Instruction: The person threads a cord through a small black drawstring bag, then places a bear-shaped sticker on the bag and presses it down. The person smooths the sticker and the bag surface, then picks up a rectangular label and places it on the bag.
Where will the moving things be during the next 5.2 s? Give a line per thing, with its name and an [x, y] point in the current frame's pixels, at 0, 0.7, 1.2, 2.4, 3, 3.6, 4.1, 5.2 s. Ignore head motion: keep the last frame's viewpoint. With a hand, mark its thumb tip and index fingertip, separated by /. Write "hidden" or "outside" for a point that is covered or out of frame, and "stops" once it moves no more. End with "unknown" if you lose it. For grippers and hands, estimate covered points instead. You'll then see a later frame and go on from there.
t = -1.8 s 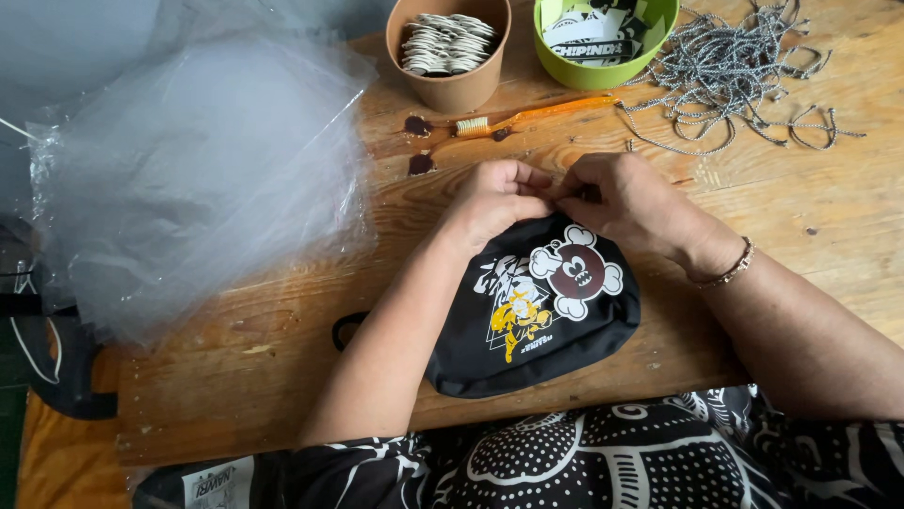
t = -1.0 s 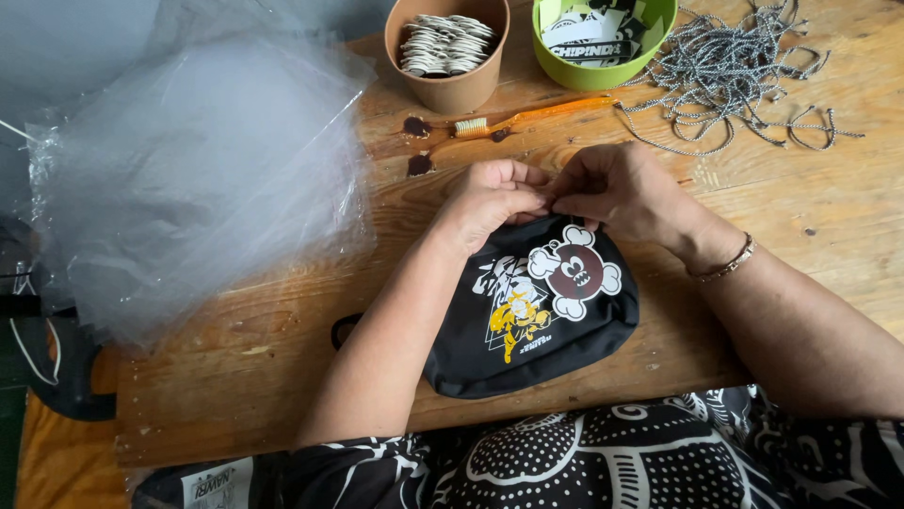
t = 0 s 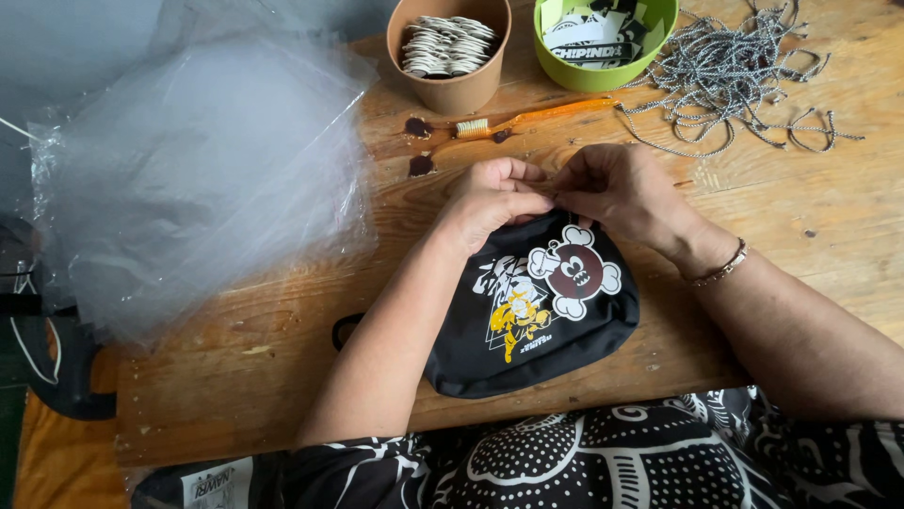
skull-and-crossbones tag: [575, 271] [575, 271] [575, 271] [575, 271] [564, 272] [569, 280] [575, 258] [574, 253]
left hand: [549, 207]/[542, 178] [550, 210]/[543, 180] [544, 208]/[541, 179] [544, 208]/[538, 174] [538, 206]/[542, 176] [529, 200]/[536, 171] [538, 209]/[546, 172] [542, 191]/[562, 174]
right hand: [559, 205]/[559, 190] [558, 195]/[558, 173] [558, 201]/[553, 186] [557, 206]/[553, 190] [543, 258]/[530, 243] [558, 263]/[549, 259] [568, 234]/[559, 232] [557, 211]/[556, 219]

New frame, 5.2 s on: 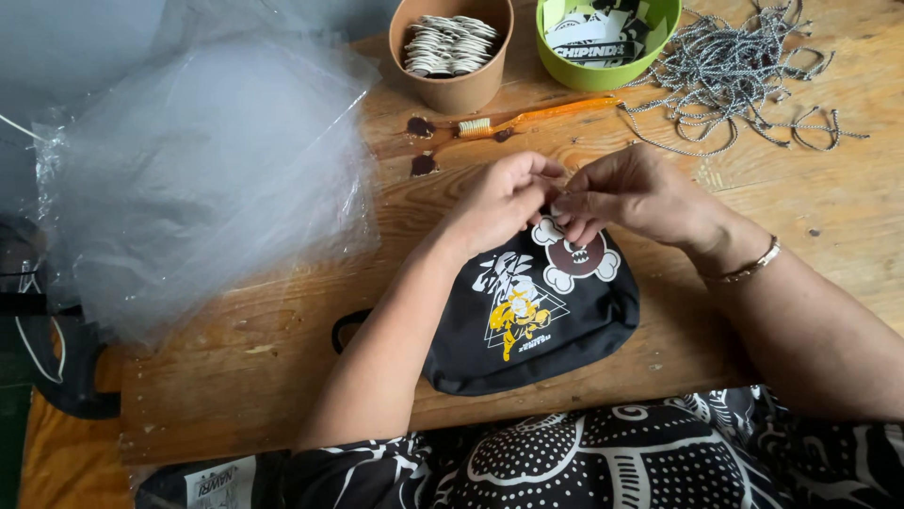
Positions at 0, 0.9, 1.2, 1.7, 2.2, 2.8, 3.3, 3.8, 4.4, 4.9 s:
skull-and-crossbones tag: [576, 252] [582, 243] [583, 242] [586, 241] [590, 238] [593, 235] [592, 237] [590, 229] [586, 236] [588, 237]
left hand: [545, 190]/[565, 173] [556, 212]/[566, 197] [552, 207]/[553, 196] [549, 193]/[553, 198] [555, 208]/[560, 202] [548, 195]/[544, 197] [573, 181]/[563, 184] [554, 169]/[561, 174] [554, 206]/[555, 196] [554, 201]/[550, 198]
right hand: [560, 210]/[558, 218] [567, 203]/[563, 192] [576, 227]/[579, 220] [553, 207]/[566, 202] [547, 200]/[559, 200] [554, 200]/[553, 195] [555, 225]/[554, 209] [552, 192]/[552, 190] [550, 200]/[554, 199] [558, 194]/[560, 191]

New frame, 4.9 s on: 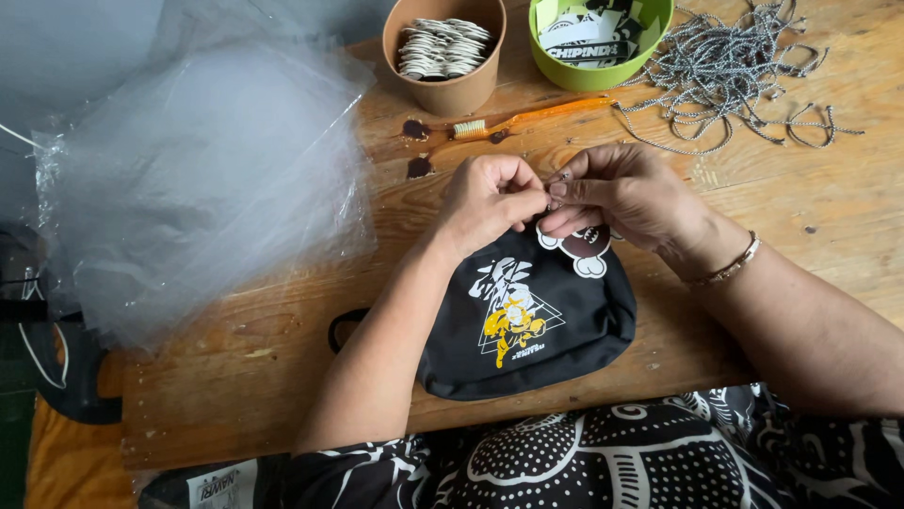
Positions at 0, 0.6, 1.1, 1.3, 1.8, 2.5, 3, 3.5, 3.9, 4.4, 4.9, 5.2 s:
black printed pouch: [524, 307] [523, 308] [524, 307] [523, 307] [524, 307] [526, 305] [526, 308] [526, 308] [526, 309] [525, 312] [514, 286] [516, 278]
skull-and-crossbones tag: [583, 238] [582, 235] [584, 234] [585, 235] [581, 230] [579, 222] [580, 218] [582, 213] [583, 209] [582, 219] [578, 233] [571, 229]
left hand: [548, 202]/[545, 199] [551, 209]/[539, 183] [544, 211]/[547, 180] [546, 210]/[545, 180] [548, 204]/[555, 185] [557, 201]/[554, 194] [550, 197]/[559, 184] [547, 189]/[552, 191] [553, 209]/[562, 203] [529, 258]/[512, 228] [520, 222]/[514, 216] [525, 200]/[523, 195]
right hand: [552, 194]/[555, 191] [548, 203]/[547, 193] [556, 210]/[552, 197] [562, 207]/[554, 194] [546, 203]/[535, 197] [563, 194]/[557, 190] [557, 203]/[551, 199] [557, 197]/[552, 196] [564, 245]/[555, 225] [565, 220]/[574, 191] [567, 206]/[572, 183] [573, 220]/[579, 188]

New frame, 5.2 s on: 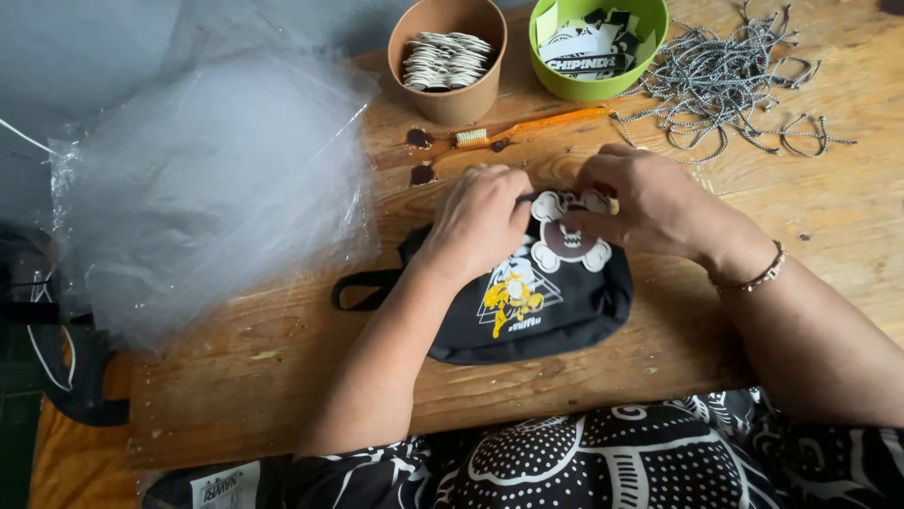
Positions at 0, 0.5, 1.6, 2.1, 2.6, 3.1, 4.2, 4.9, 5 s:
black printed pouch: [517, 281] [519, 292] [558, 294] [556, 295] [563, 299] [561, 303] [569, 303] [561, 269] [561, 268]
skull-and-crossbones tag: [571, 233] [575, 251] [601, 257] [599, 261] [607, 265] [620, 275] [630, 270] [651, 186] [652, 186]
left hand: [526, 205]/[524, 200] [526, 220]/[524, 215] [545, 219]/[528, 216] [539, 218]/[520, 213] [543, 210]/[526, 211] [545, 233]/[527, 229] [551, 231]/[547, 221] [552, 215]/[558, 167] [561, 239]/[551, 176]
right hand: [572, 224]/[579, 194] [543, 241]/[544, 209] [549, 247]/[550, 217] [549, 231]/[561, 212] [554, 235]/[557, 218] [551, 237]/[553, 215] [564, 234]/[578, 239] [568, 206]/[572, 195] [566, 203]/[571, 196]

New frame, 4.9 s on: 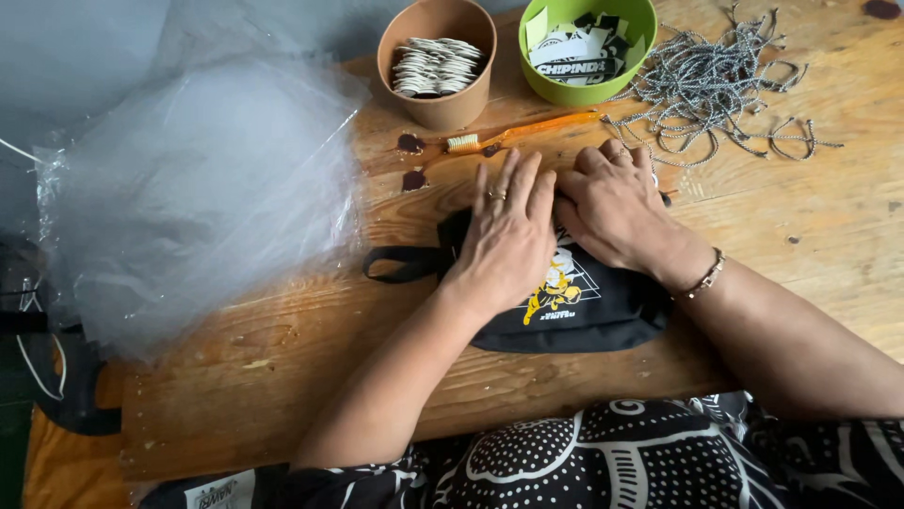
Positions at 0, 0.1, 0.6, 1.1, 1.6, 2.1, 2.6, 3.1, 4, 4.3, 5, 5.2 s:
black printed pouch: [554, 274] [554, 274] [555, 273] [532, 255] [527, 254] [530, 254] [530, 252] [530, 252] [532, 253] [531, 253] [535, 247] [534, 245]
skull-and-crossbones tag: [643, 191] [644, 191] [647, 190] [620, 208] [612, 208] [609, 209] [609, 208] [608, 206] [575, 215] [568, 208] [562, 197] [578, 206]
left hand: [544, 222]/[549, 174] [554, 245]/[543, 182] [586, 265]/[547, 192] [541, 249]/[529, 180] [525, 246]/[527, 200] [525, 250]/[523, 198] [516, 238]/[513, 191] [526, 245]/[525, 188] [531, 245]/[521, 192] [532, 244]/[523, 193] [553, 263]/[519, 187] [554, 267]/[529, 232]
right hand: [560, 211]/[565, 200] [558, 209]/[564, 201] [555, 204]/[569, 199] [504, 241]/[540, 173] [501, 256]/[537, 176] [497, 262]/[530, 181] [497, 264]/[525, 188] [497, 272]/[522, 187] [597, 188]/[602, 181] [602, 202]/[611, 193] [605, 191]/[591, 179] [611, 184]/[594, 174]

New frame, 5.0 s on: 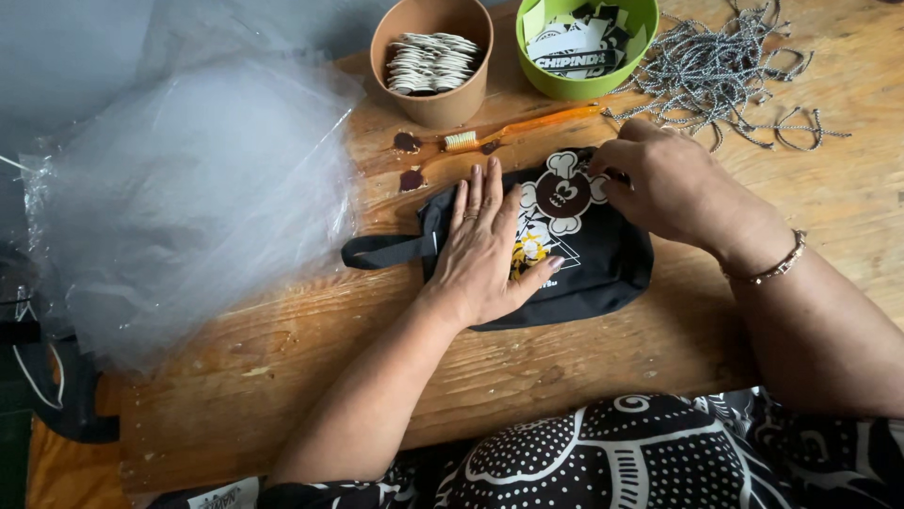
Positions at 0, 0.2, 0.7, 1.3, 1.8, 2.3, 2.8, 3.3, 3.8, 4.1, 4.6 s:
black printed pouch: [537, 246] [536, 244] [535, 247] [534, 246] [535, 246] [535, 253] [536, 245] [537, 242] [567, 259] [578, 262] [578, 246]
skull-and-crossbones tag: [564, 194] [580, 203] [567, 203] [581, 204] [605, 185] [603, 207] [615, 187] [615, 186] [670, 202] [683, 212] [697, 204]
left hand: [556, 262]/[520, 185] [557, 267]/[531, 231] [533, 243]/[524, 189] [546, 250]/[525, 193] [538, 255]/[508, 195] [518, 257]/[515, 195] [520, 257]/[486, 192] [475, 215]/[436, 177] [506, 220]/[488, 203] [458, 187]/[454, 192] [509, 208]/[470, 210]
right hand: [607, 187]/[593, 175] [613, 179]/[596, 170] [552, 230]/[543, 190] [566, 238]/[568, 213] [540, 238]/[532, 200] [527, 256]/[515, 216] [539, 238]/[534, 201] [530, 224]/[521, 208] [520, 214]/[518, 162] [538, 206]/[541, 195] [554, 178]/[558, 171]

